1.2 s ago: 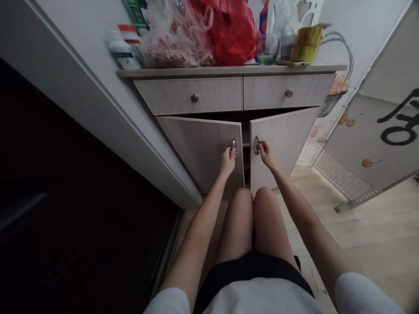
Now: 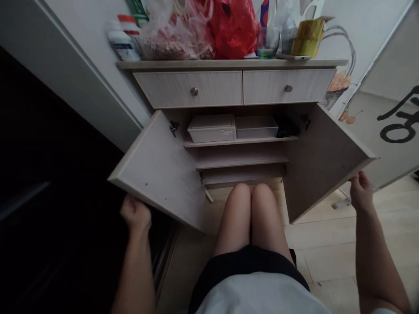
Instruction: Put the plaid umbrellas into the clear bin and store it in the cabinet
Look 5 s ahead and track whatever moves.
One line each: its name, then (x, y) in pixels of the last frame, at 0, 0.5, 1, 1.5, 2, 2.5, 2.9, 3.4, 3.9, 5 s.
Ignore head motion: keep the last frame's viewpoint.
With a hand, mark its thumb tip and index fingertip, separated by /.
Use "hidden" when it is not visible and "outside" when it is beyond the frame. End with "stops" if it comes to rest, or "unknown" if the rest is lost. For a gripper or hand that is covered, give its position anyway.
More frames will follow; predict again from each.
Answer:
left cabinet door: (164, 173) (142, 175) stops
clear plastic bin: (256, 127) (256, 127) (256, 127) (257, 126) (256, 127) (259, 123) (258, 145) (253, 180) (251, 182) (249, 177)
left hand: (137, 192)/(139, 195) (115, 188)/(111, 193) (202, 144)/(203, 143) (245, 129)/(244, 129) (240, 131)/(239, 133) (240, 127)/(241, 132) (233, 157)/(234, 158) (224, 196)/(229, 196) (223, 199)/(228, 199) (221, 190)/(228, 191)

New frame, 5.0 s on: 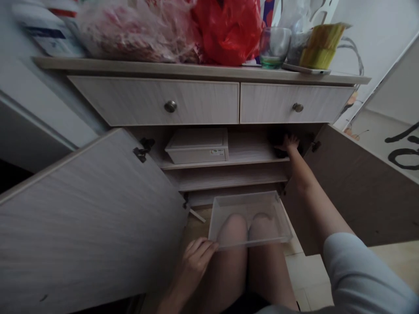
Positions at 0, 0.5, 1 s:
left hand: (209, 249)/(219, 248) (210, 251)/(220, 249) (213, 257)/(221, 255)
right hand: (271, 146)/(287, 136) (274, 151)/(282, 144) unknown

